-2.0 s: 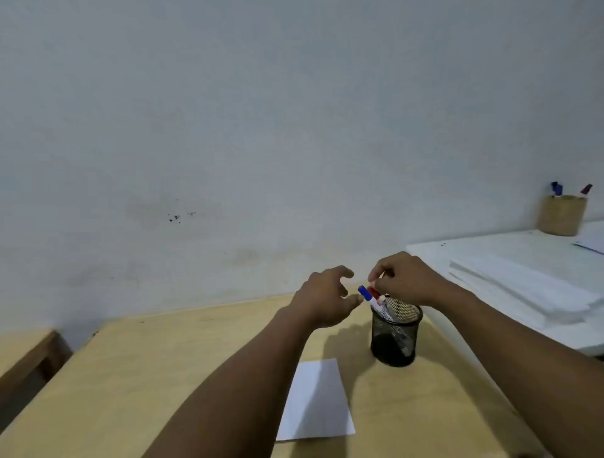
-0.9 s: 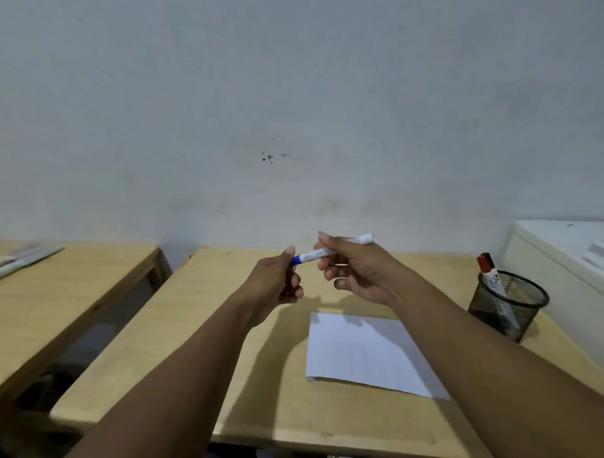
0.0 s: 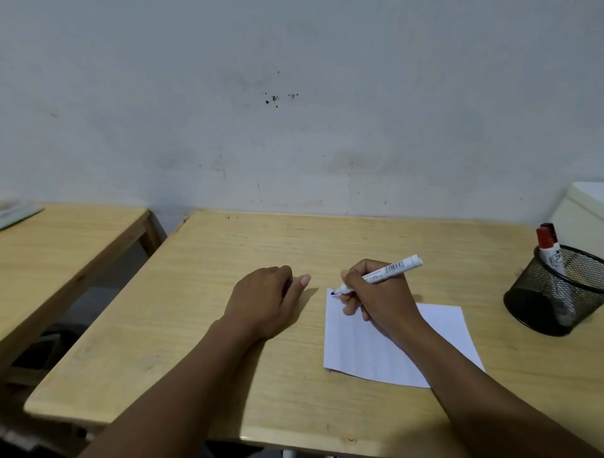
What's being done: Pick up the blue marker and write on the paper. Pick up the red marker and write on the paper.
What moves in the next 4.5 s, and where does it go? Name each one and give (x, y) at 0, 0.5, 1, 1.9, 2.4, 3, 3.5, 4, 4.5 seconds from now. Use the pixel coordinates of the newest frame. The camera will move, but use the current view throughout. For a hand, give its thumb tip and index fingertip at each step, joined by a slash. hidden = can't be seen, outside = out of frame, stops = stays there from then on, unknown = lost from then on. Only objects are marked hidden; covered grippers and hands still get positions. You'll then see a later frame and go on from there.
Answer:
blue marker: (377, 276) (373, 272) (366, 276) (452, 212) (517, 216) (566, 234) (559, 276) stops
red marker: (557, 272) (557, 272) (557, 272) (557, 272) (557, 272) (557, 272) (561, 270) (541, 201) (360, 217)
blue marker cap: (290, 279) (295, 283) (296, 289) (353, 220) (453, 218) (527, 205) (547, 246) stops
red marker cap: (545, 237) (545, 237) (545, 237) (545, 237) hidden hidden (553, 231) (431, 226) (314, 221)
left hand: (304, 275)/(285, 294) (329, 302)/(297, 261) (332, 318)/(303, 267) (357, 203)/(349, 223) (456, 202)/(445, 223) (537, 191)/(510, 205) (561, 226)/(526, 241) (526, 150)/(507, 169) (316, 213)/(307, 236)
right hand: (343, 272)/(348, 286) (337, 270)/(345, 282) (331, 279)/(340, 287) (426, 213)/(417, 220) (481, 210)/(478, 215) outside (599, 222)/(597, 232) (540, 177)/(538, 183) (385, 194)/(344, 213)

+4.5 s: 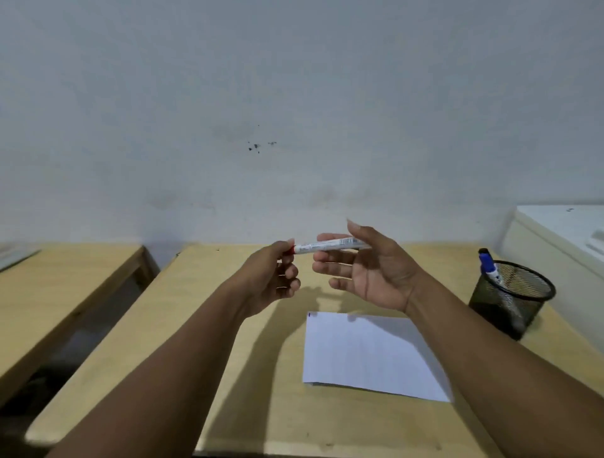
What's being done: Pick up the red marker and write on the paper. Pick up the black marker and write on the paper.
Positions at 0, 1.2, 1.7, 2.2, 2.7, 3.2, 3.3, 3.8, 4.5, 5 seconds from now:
red marker: (328, 246) (351, 296) (347, 301) (359, 287) (426, 233) (457, 233) (465, 229) (498, 256) (513, 289) (513, 289)
black marker: (485, 252) (485, 252) (485, 252) (485, 252) hidden hidden hidden hidden hidden (496, 264)
red marker cap: (291, 250) hidden (291, 316) (286, 305) (356, 237) (404, 233) (410, 231) (444, 242) (492, 257) (492, 257)
left hand: (293, 244)/(285, 263) (301, 313)/(283, 313) (317, 337)/(291, 321) (296, 313)/(286, 313) (354, 231)/(359, 239) (403, 229)/(406, 237) (410, 227)/(412, 235) (467, 226)/(462, 233) (518, 246)/(492, 265) (493, 240)/(480, 237)
right hand: (342, 226)/(315, 243) (331, 294)/(328, 301) (317, 304)/(325, 311) (329, 287)/(334, 292) (405, 233)/(398, 234) (426, 226)/(425, 229) (437, 218)/(429, 227) (524, 239)/(528, 249) (516, 246)/(512, 252) (506, 238)/(506, 244)

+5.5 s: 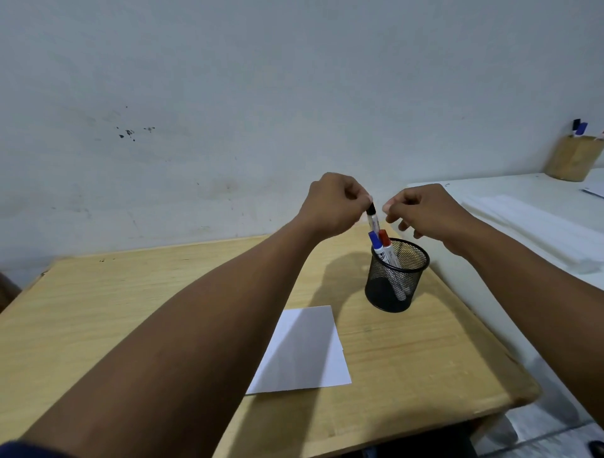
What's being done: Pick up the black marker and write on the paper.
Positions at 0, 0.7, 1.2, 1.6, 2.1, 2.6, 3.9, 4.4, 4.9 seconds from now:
black marker: (377, 229) (224, 239) (229, 266) (255, 266) (251, 292) (244, 298) (390, 203) (405, 207) (389, 195)
black marker cap: (370, 208) (187, 230) (197, 281) (191, 298) (184, 318) (186, 320) (327, 215) (355, 216) (353, 192)
left hand: (365, 196)/(365, 204) (180, 221)/(190, 232) (189, 278)/(194, 286) (182, 320)/(186, 320) (213, 328)/(197, 317) (215, 341)/(198, 315) (323, 209)/(326, 218) (353, 207)/(353, 219) (349, 186)/(350, 197)
right hand: (385, 206)/(383, 212) (215, 212)/(208, 232) (217, 263)/(220, 267) (238, 272)/(233, 273) (224, 301)/(228, 305) (215, 312)/(225, 315) (369, 201)/(364, 213) (381, 200)/(378, 211) (408, 175)/(398, 201)

